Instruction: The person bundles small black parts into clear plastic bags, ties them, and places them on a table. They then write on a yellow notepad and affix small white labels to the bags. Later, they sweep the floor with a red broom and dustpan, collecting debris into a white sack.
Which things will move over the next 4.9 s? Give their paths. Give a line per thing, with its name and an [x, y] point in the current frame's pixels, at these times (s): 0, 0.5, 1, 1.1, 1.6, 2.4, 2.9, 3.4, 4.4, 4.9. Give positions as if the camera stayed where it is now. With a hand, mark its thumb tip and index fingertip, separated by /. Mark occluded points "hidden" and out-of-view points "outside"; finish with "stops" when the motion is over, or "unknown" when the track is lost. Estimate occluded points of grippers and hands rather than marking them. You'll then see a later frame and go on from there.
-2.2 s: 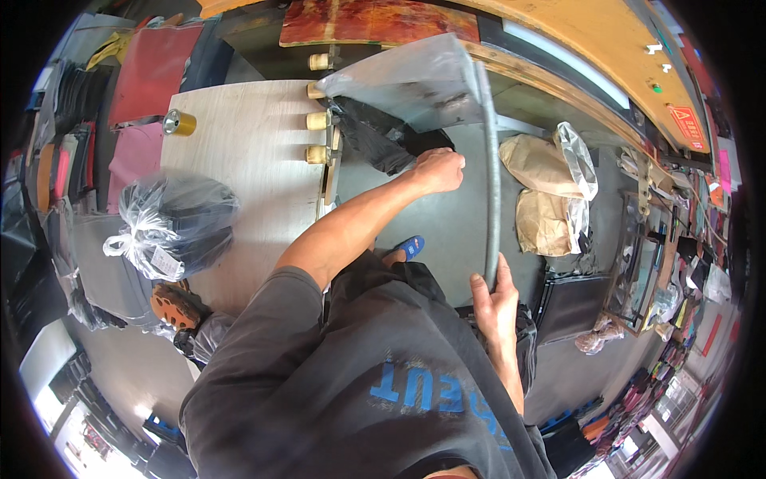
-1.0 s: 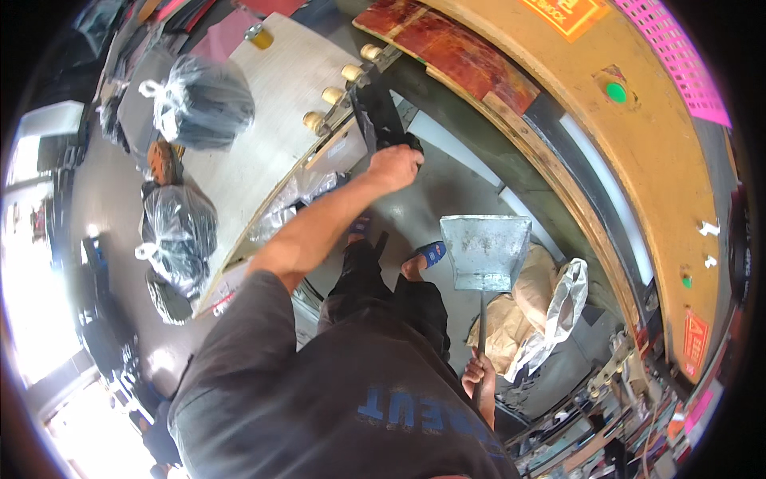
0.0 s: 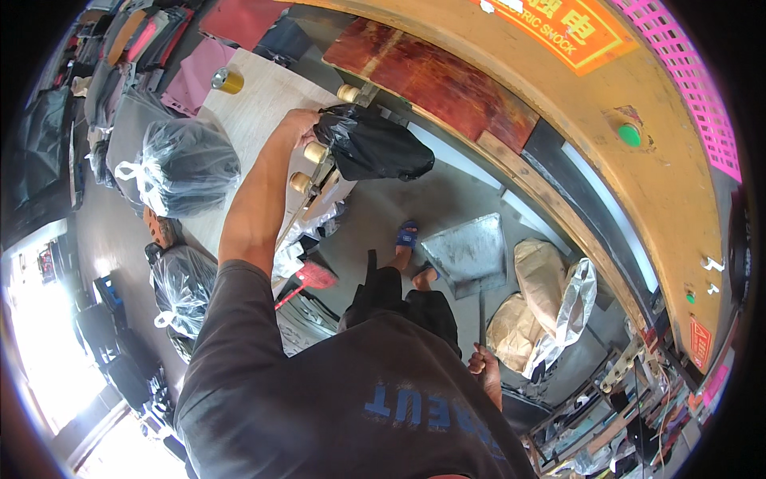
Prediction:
metal dustpan with long red-tipped handle: [467, 255] [490, 263] [516, 277] [521, 286] [523, 337] [404, 332] [264, 415] [265, 388] [353, 424] [450, 471]
black plastic bag: [373, 144] [365, 132] [390, 137] stops
red broom: [314, 277] [314, 277] [314, 277] [314, 277] [314, 277] [314, 277] [314, 277] [310, 281] [303, 328] [408, 450]
left hand: [321, 115]/[323, 117] [296, 111]/[296, 112] [365, 250]/[362, 249] [358, 283]/[352, 284] [469, 291]/[463, 295] [450, 388]/[441, 382] [292, 438]/[298, 443] [275, 455]/[290, 454] [363, 423]/[372, 427] [429, 472]/[434, 467]
right hand: [482, 347]/[477, 344] [477, 344]/[473, 345] [498, 323]/[495, 327] [499, 329]/[498, 334] [480, 408]/[476, 413] [425, 338]/[424, 344] [332, 344]/[337, 345] [299, 300]/[300, 296] [275, 347]/[275, 344] [370, 476]/[369, 474]

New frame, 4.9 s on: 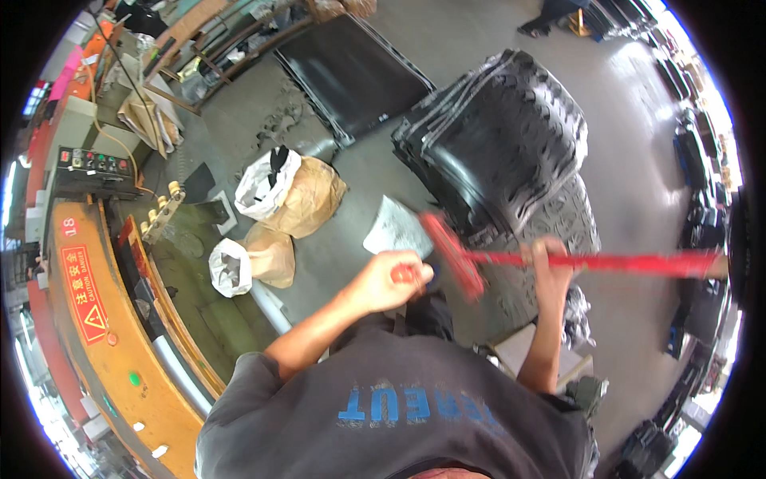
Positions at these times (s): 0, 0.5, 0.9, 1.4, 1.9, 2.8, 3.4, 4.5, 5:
metal dustpan with long red-tipped handle: [397, 232] [352, 183] [349, 166] [249, 121] [239, 124] [265, 119] [188, 148] [204, 152] [204, 152]
red broom: [457, 255] [348, 138] [282, 115] [182, 80] [177, 75] [243, 103] [176, 135] [199, 140] [199, 140]
left hand: [430, 275]/[418, 283] [397, 145]/[392, 118] [285, 43]/[285, 43] [188, 20]/[176, 11] [141, 53]/[141, 52] [170, 86]/[163, 87] [190, 184]/[188, 187] [192, 186]/[187, 186] [190, 174]/[193, 184]
right hand: [536, 246]/[536, 245] [395, 95]/[396, 84] [232, 38]/[242, 9] [156, 28]/[165, 15] outside/[142, 4] [210, 37]/[212, 36] [165, 66]/[167, 65] [167, 124]/[170, 118] [333, 100]/[336, 100]

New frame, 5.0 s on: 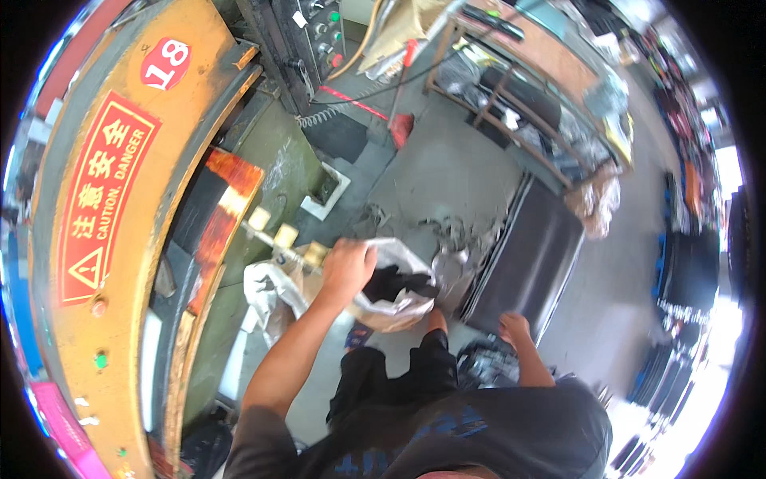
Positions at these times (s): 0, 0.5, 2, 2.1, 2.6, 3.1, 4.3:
left hand: [375, 250]/[363, 257] [399, 314]/[403, 306] outside outside outside outside outside
right hand: [502, 321]/[502, 325] [348, 468]/[345, 466] outside outside outside outside outside

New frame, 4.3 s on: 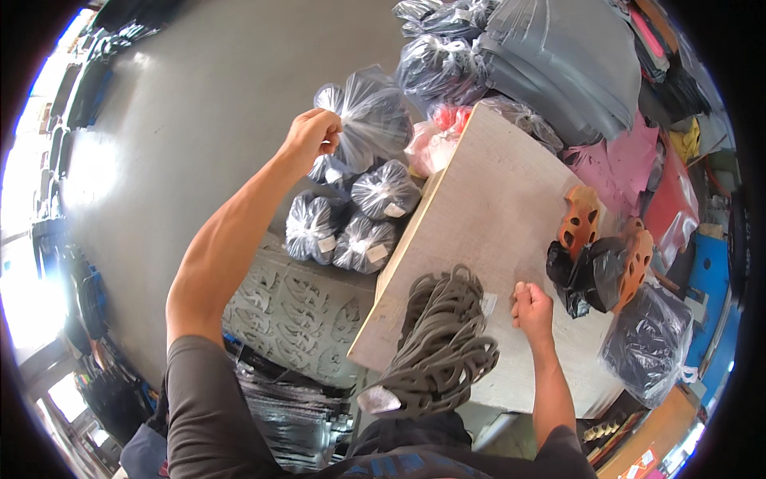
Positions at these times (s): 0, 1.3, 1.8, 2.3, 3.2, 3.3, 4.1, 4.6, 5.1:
tied clear bag of black parts: [363, 120] hidden hidden hidden hidden hidden [406, 120] stops
tied clear bag of black parts: [646, 344] [646, 344] [646, 344] [657, 363] outside outside [285, 393] [362, 156] [425, 133]
left hand: [336, 120]/[337, 126] [228, 352]/[232, 341] [629, 412]/[624, 400] [685, 378]/[680, 386] outside outside [276, 442]/[285, 452] [369, 194]/[373, 207] [450, 155]/[451, 162]
right hand: [519, 283]/[516, 298] [563, 353]/[557, 348] [573, 371]/[564, 375] [566, 370]/[558, 374] [425, 453]/[415, 458] [408, 457]/[401, 461] [500, 372]/[495, 375] [516, 346]/[509, 362] [513, 355]/[506, 369]

